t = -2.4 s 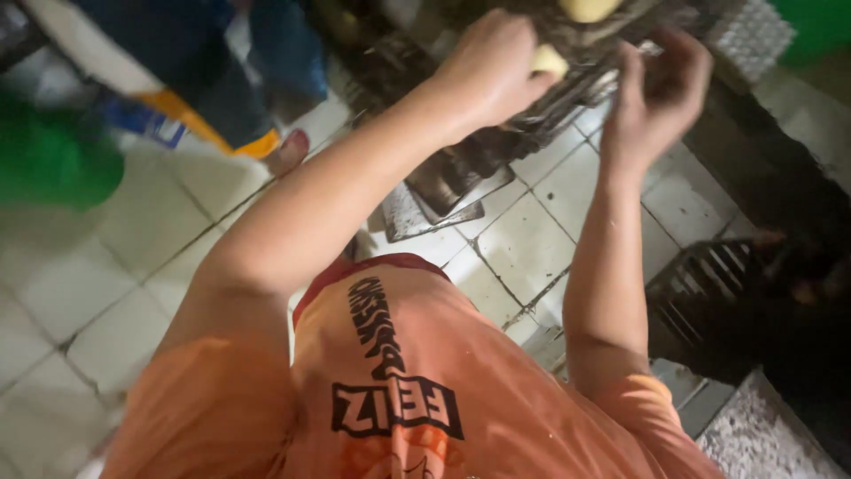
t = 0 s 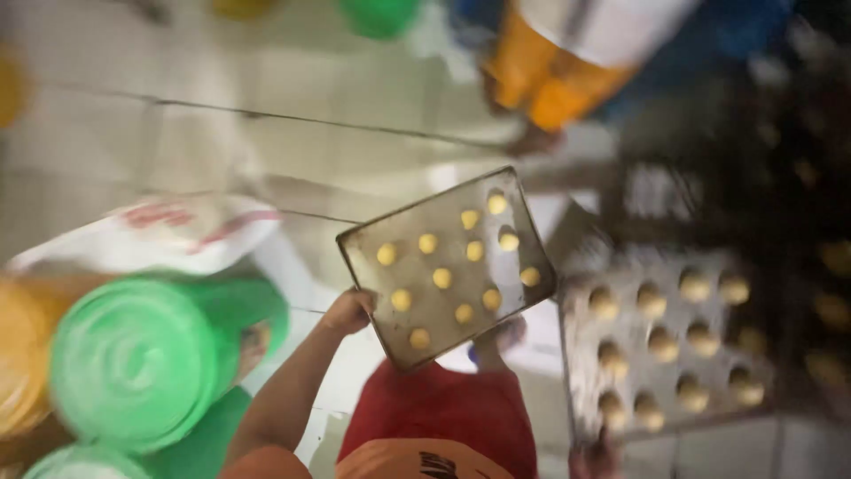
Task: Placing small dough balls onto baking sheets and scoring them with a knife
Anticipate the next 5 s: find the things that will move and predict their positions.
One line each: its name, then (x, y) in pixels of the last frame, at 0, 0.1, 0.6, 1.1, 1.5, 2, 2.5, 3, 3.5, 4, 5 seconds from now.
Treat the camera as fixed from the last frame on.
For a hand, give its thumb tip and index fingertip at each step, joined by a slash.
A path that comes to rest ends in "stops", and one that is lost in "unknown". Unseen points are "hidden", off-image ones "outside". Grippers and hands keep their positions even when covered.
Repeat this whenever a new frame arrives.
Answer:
pale grey baking sheet with dough balls: (445, 266) (387, 247) (205, 37) outside outside outside outside outside outside stops
brownish worn baking sheet with dough balls: (665, 346) (569, 332) (311, 99) outside outside outside outside outside outside stops
left hand: (368, 312)/(365, 309) (315, 291)/(320, 284) (188, 97)/(182, 98) (114, 7)/(106, 3) outside outside outside outside unknown
right hand: (585, 424)/(605, 397) (520, 377)/(537, 358) (320, 170)/(326, 156) (306, 19)/outside outside outside outside outside unknown

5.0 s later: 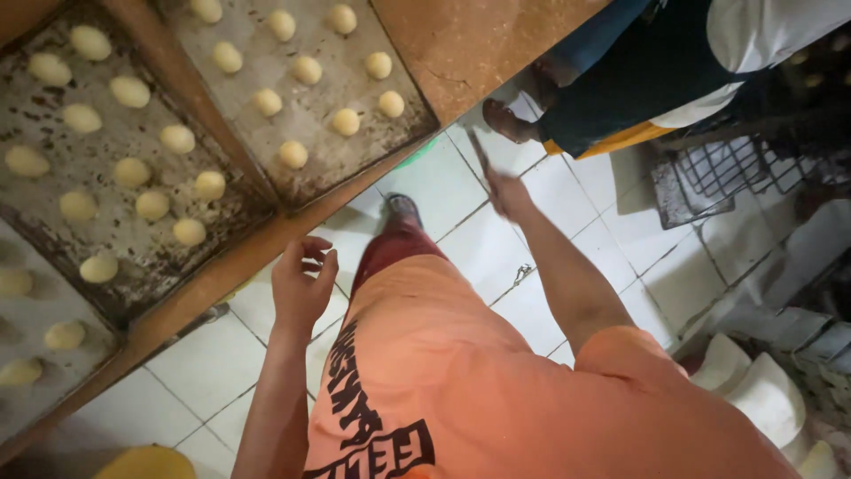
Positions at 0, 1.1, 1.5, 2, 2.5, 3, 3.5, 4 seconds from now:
small red-handled knife: (481, 157) (408, 107) (420, 89) (521, 43) (463, 81) (413, 115) (409, 67) (385, 23)
left hand: (334, 251)/(325, 246) (399, 127)/(378, 109) (390, 81)/(389, 83) unknown
right hand: (491, 167)/(485, 180) (425, 127)/(439, 125) (419, 98)/(433, 117) (521, 48)/(500, 30) (450, 185)/(435, 179) (431, 134)/(442, 128) (427, 89)/(439, 86) (405, 51)/(412, 49)

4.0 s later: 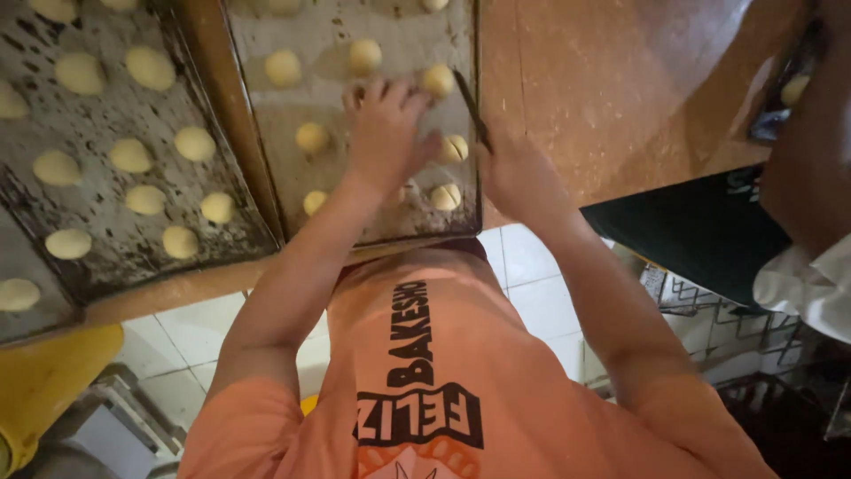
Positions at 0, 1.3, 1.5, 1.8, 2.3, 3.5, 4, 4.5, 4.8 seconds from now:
small red-handled knife: (472, 110) outside (397, 36) (372, 63) (376, 115) (345, 200) (335, 161) (294, 103) (318, 121)
left hand: (436, 135)/(424, 109) outside outside (358, 99)/(345, 60) (361, 136)/(352, 122) (353, 233)/(332, 210) (316, 186)/(304, 172) (280, 123)/(265, 104) (295, 114)/(266, 91)
right hand: (478, 155)/(487, 151) (386, 13)/outside (414, 79)/(427, 72) (387, 105)/(398, 102) (393, 153)/(405, 151) (370, 228)/(381, 218) (356, 193)/(371, 186) (319, 138)/(330, 131) (337, 143)/(345, 129)

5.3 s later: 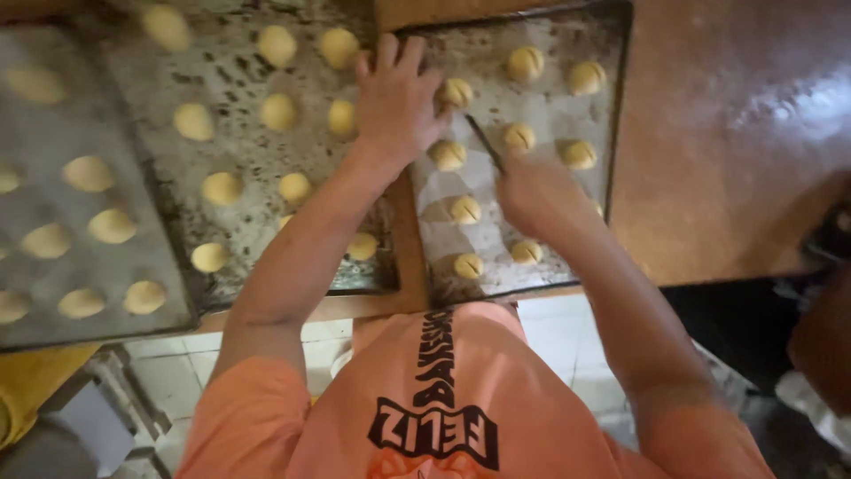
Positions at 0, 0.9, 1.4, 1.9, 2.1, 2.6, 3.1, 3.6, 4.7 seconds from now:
small red-handled knife: (485, 144) (399, 153) (370, 103) (381, 101) (380, 100) (364, 108) (373, 158) (371, 189) (327, 279)
small dough ball: (277, 45) (264, 47) (256, 49) hidden hidden hidden (256, 46) stops
left hand: (449, 110)/(431, 76) (283, 42)/(269, 34) (267, 28)/(265, 31) (285, 55)/(269, 36) (297, 46)/(287, 30) (332, 63)/(311, 45) (330, 133)/(316, 122) (358, 210)/(339, 187) (321, 290)/(303, 268)
right hand: (502, 175)/(506, 160) (406, 192)/(422, 182) (365, 136)/(383, 130) (377, 133)/(396, 124) (372, 123)/(392, 125) (370, 135)/(384, 141) (381, 192)/(386, 172) (394, 239)/(398, 221) (356, 310)/(360, 292)

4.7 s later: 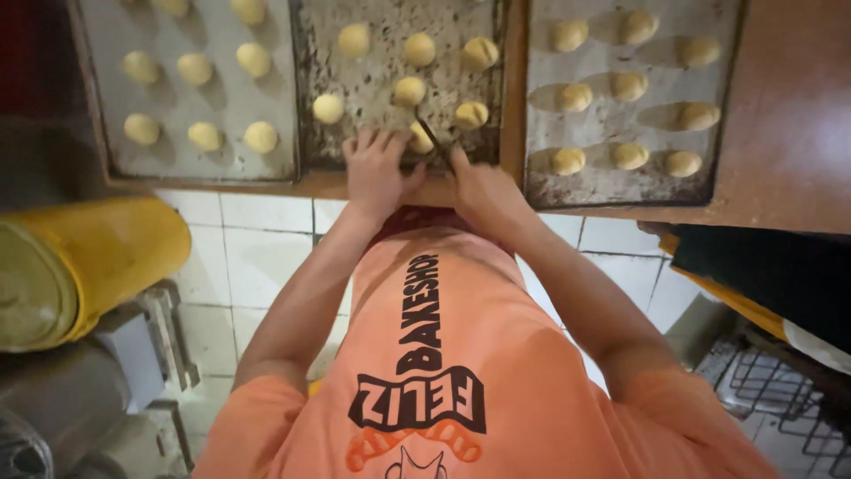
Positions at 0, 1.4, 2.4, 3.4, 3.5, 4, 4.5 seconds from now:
small red-handled knife: (435, 144) (441, 41) outside outside outside outside (358, 33)
left hand: (421, 167)/(411, 136) (419, 43)/(409, 5) outside outside outside outside (340, 52)/(340, 40)
right hand: (458, 179)/(461, 167) (444, 76)/(460, 74) (447, 14)/(463, 27) outside outside outside (383, 85)/(391, 63)

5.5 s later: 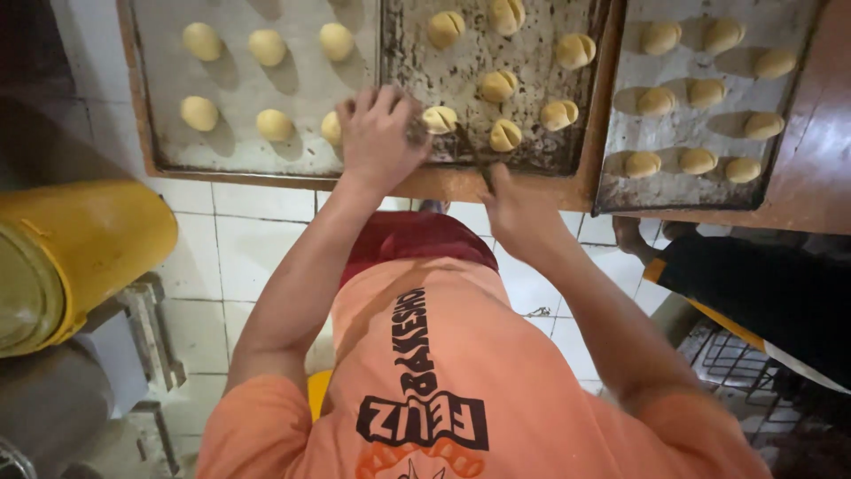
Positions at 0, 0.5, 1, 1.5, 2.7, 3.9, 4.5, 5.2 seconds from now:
small red-handled knife: (476, 157) (483, 200) (511, 260) (535, 288) (416, 124) outside outside (343, 41)
left hand: (425, 127)/(411, 114) (271, 173)/(249, 157) (374, 215)/(355, 193) (447, 232)/(441, 217) (239, 94)/(225, 70) outside outside (334, 55)/(313, 41)
right hand: (486, 197)/(498, 191) (474, 221)/(472, 213) (515, 268)/(511, 268) (521, 300)/(523, 291) (429, 162)/(419, 158) outside (358, 16)/(375, 11) (367, 78)/(381, 78)

